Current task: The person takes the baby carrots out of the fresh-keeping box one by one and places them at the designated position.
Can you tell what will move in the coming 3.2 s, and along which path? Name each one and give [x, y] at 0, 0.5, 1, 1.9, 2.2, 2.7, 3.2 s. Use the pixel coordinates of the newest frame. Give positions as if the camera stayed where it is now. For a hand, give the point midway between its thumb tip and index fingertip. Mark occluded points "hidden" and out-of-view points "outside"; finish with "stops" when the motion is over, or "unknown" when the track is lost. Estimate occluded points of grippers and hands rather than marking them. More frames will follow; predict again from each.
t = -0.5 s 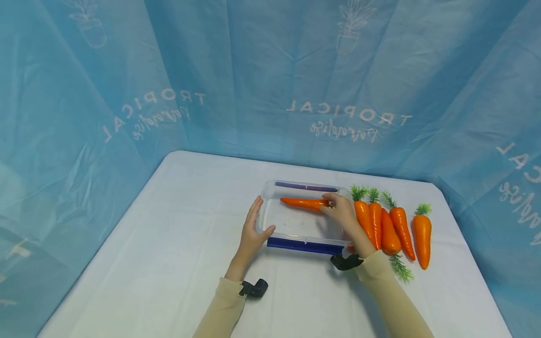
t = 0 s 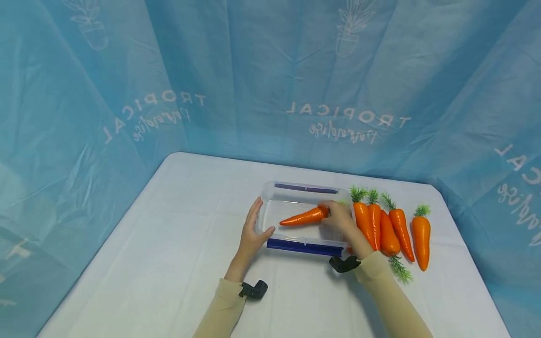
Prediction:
orange toy carrot: [308, 218] [304, 217] [303, 207] [334, 186] [352, 191] [385, 205] [393, 218]
right hand: [313, 211] [310, 217] [308, 209] [339, 194] [354, 199] [384, 215] [392, 229]

